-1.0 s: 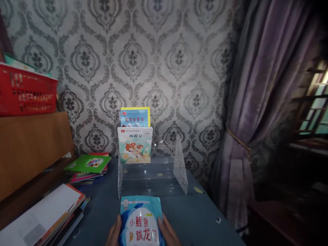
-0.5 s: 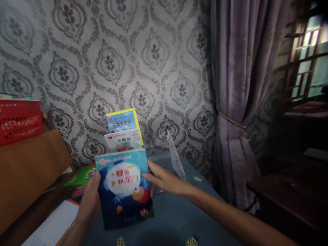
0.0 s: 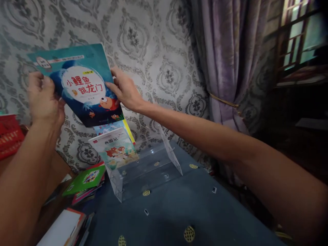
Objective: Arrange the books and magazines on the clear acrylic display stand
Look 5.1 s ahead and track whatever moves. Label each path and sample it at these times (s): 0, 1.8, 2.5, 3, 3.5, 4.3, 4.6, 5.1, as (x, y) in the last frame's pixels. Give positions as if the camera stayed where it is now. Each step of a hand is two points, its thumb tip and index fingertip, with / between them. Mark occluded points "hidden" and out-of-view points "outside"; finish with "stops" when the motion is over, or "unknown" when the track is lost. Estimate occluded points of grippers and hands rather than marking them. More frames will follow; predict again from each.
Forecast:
teal carp storybook: (86, 90) (113, 132) (112, 131) (110, 131) (111, 132) (109, 128) stops
left hand: (55, 79)/(52, 72) (99, 127)/(97, 128) (102, 141)/(100, 141) unknown
right hand: (113, 80)/(108, 81) (122, 124)/(127, 127) (121, 127)/(127, 128) (121, 127)/(126, 129) (123, 125)/(126, 123) (124, 139)/(126, 141) (124, 136)/(128, 139) (125, 136)/(126, 137)

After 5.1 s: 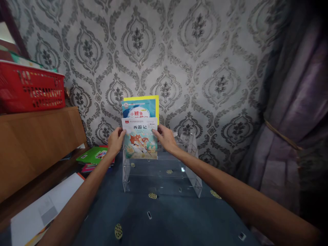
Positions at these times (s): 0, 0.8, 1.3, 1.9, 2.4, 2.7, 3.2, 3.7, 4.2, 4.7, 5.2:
thin white booklet: (47, 210) (47, 210) (47, 210) (47, 210) (47, 210) (47, 210) (47, 210) (47, 210) (47, 210) (44, 211) (45, 219)
left hand: (125, 130)/(125, 133) (124, 134)/(124, 134) (121, 137)/(121, 136) (109, 165)/(105, 159) unknown
right hand: (153, 130)/(153, 132) (155, 133)/(157, 127) (151, 140)/(150, 136) (137, 199)/(132, 202) (138, 204)/(136, 207) (137, 205)/(135, 208) stops

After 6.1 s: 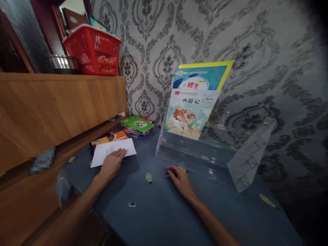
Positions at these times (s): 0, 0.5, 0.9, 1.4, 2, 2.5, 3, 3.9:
thin white booklet: (113, 152) (147, 161) (154, 173) (157, 194) (157, 194) (156, 196) (152, 208) (160, 219)
left hand: (119, 158)/(127, 152) (139, 165)/(142, 165) (142, 156)/(144, 155) (142, 171)/(145, 167) (143, 174)/(146, 168) (154, 186)/(167, 185) (158, 196)/(158, 179) (148, 191)/(147, 182)
right hand: (168, 170)/(165, 170) (160, 176)/(162, 160) (164, 176)/(160, 176) (168, 188)/(170, 193) (161, 184)/(165, 171) (166, 233)/(162, 209) (184, 211)/(179, 201) (151, 194)/(152, 179)

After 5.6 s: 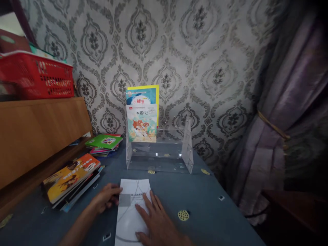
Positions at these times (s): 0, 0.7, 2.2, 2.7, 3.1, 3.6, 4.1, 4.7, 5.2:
thin white booklet: (134, 212) (132, 181) (139, 151) (140, 150) (140, 150) (140, 150) (140, 150) (139, 159) (140, 160)
right hand: (137, 238)/(135, 206) (141, 178)/(139, 175) (151, 152)/(151, 154) (151, 153)/(153, 154) (153, 152)/(153, 154) (152, 151)/(152, 151) (148, 150)/(150, 148) (147, 160)/(151, 161) (152, 163)/(150, 160)

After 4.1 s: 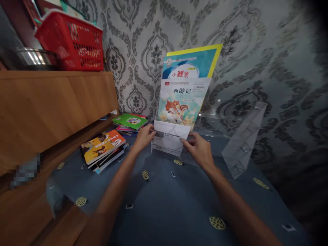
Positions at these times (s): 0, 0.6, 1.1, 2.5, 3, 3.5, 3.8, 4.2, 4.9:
thin white booklet: (170, 137) (169, 146) (169, 148) (229, 153) (231, 156) (228, 166) stops
orange paperback book: (103, 146) (103, 146) (103, 146) (103, 146) (103, 146) (103, 146) (103, 146) (103, 147) (113, 153)
left hand: (154, 133)/(155, 132) (148, 141)/(154, 143) (133, 137)/(132, 133) (115, 146)/(109, 138) (114, 147)/(109, 139) (115, 149)/(110, 139) (115, 149)/(110, 141) (109, 144)/(106, 144) (109, 151)/(102, 148)
right hand: (181, 139)/(184, 137) (180, 151)/(183, 152) (185, 156)/(182, 151) (250, 158)/(251, 162) (247, 162)/(246, 156) (245, 181)/(247, 187) (210, 186)/(208, 188) (157, 179)/(155, 182) (126, 157)/(123, 158)

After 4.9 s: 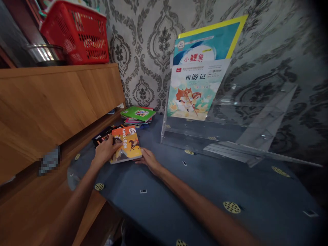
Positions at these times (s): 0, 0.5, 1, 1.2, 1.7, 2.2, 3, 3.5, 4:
orange paperback book: (125, 144) (129, 148) (145, 165) (149, 157) (165, 184) (165, 183) (165, 186) (168, 189) (180, 185)
left hand: (121, 143)/(113, 140) (119, 151)/(115, 149) (134, 163)/(132, 160) (138, 159)/(136, 152) (142, 176)/(148, 177) (148, 177)/(151, 173) (149, 180)/(152, 171) (149, 186)/(151, 172) (158, 183)/(165, 176)
right hand: (138, 148)/(135, 149) (139, 155)/(140, 152) (159, 171)/(156, 167) (167, 170)/(162, 161) (183, 164)/(175, 165) (151, 176)/(150, 162) (172, 239)/(170, 188) (177, 238)/(172, 192) (200, 209)/(190, 191)

